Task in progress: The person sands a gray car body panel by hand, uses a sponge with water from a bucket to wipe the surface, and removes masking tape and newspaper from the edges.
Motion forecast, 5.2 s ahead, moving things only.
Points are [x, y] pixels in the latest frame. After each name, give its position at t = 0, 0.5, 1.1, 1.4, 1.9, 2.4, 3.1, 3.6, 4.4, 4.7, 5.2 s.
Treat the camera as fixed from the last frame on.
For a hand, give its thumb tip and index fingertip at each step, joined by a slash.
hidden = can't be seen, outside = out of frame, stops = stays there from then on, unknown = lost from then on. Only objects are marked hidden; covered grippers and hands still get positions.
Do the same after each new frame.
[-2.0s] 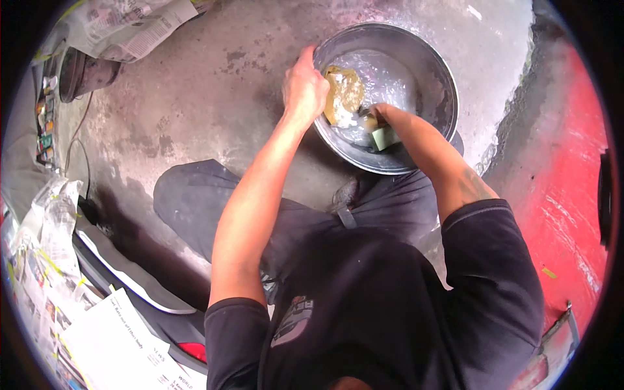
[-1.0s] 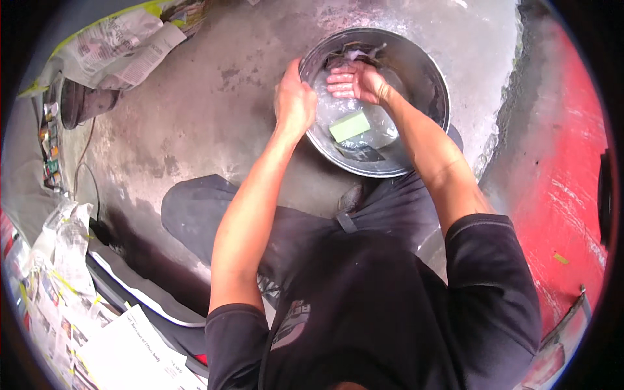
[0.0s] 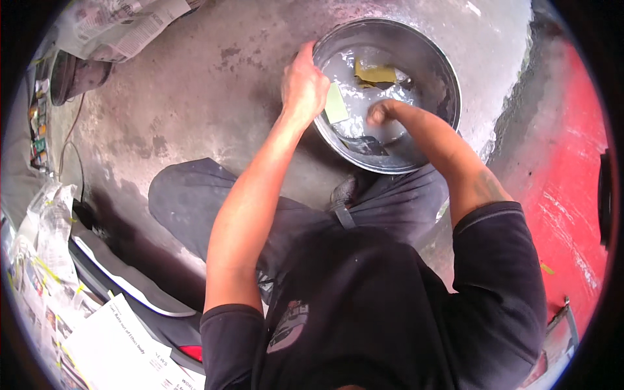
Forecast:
bunch of yellow and black sandpaper sheets: [375, 74] [375, 74] [375, 74] [369, 151] [418, 121] [375, 130] [399, 168] [374, 100] [411, 137] [436, 149] [414, 99]
left hand: [316, 68]/[315, 43] [315, 68]/[315, 43] [319, 72]/[315, 43] [321, 71]/[308, 44] [315, 77]/[309, 50] [332, 70]/[322, 45] [321, 66]/[320, 40] [314, 67]/[313, 39] stops
right hand: [371, 130]/[372, 132] [332, 105]/[332, 104] [329, 114]/[331, 112] [328, 111]/[329, 108] [343, 106]/[343, 101] [370, 119]/[367, 116] [350, 95]/[343, 91] [379, 75]/[377, 77] [367, 131]/[366, 130] [356, 103]/[352, 102] [361, 48]/[351, 64]

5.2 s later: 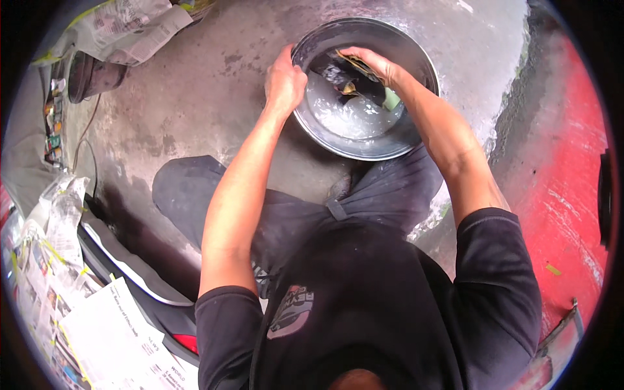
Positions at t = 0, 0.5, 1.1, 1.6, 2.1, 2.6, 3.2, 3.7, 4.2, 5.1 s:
bunch of yellow and black sandpaper sheets: [355, 76] [348, 79] [356, 82] [359, 106] [362, 94] [334, 72] [338, 74] [344, 94] [351, 101] [374, 136]
white and pale blue toothbrush: hidden hidden hidden [363, 104] [378, 94] [329, 81] [328, 67] [327, 66] [325, 66] hidden
left hand: [298, 67]/[297, 45] [295, 69]/[293, 48] [294, 75]/[291, 52] [304, 70]/[300, 46] [335, 71]/[335, 36] [335, 83]/[337, 79] [324, 82]/[326, 78] [324, 80]/[326, 76] [325, 81]/[320, 77] [386, 157]/[396, 141]
right hand: [343, 51]/[335, 67] [360, 98]/[354, 93] [355, 129]/[357, 126] [362, 118]/[355, 114] [363, 90]/[362, 86] [378, 86]/[378, 76] [358, 96]/[365, 94] [338, 102]/[341, 104] [356, 88]/[352, 95] [392, 111]/[397, 111]

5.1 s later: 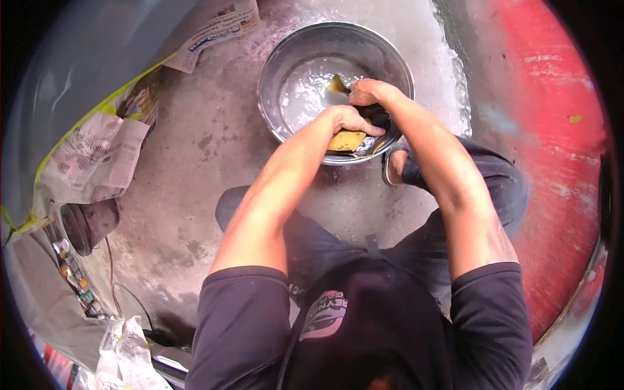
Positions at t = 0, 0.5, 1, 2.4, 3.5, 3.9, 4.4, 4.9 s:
bunch of yellow and black sandpaper sheets: [355, 129] [307, 113] [297, 84] [287, 87] [264, 58] [270, 60] [264, 61] [276, 56]
left hand: [378, 137]/[375, 120] [313, 105]/[319, 91] [291, 81]/[297, 68] [300, 72]/[298, 62] [282, 71]/[269, 58] [285, 71]/[271, 56] stops
right hand: [352, 98]/[356, 95] [342, 63]/[337, 55] [337, 56]/[335, 46] [309, 101]/[294, 66] [314, 112]/[310, 108] [304, 110]/[300, 106] [321, 130]/[320, 129] [308, 137]/[312, 145]

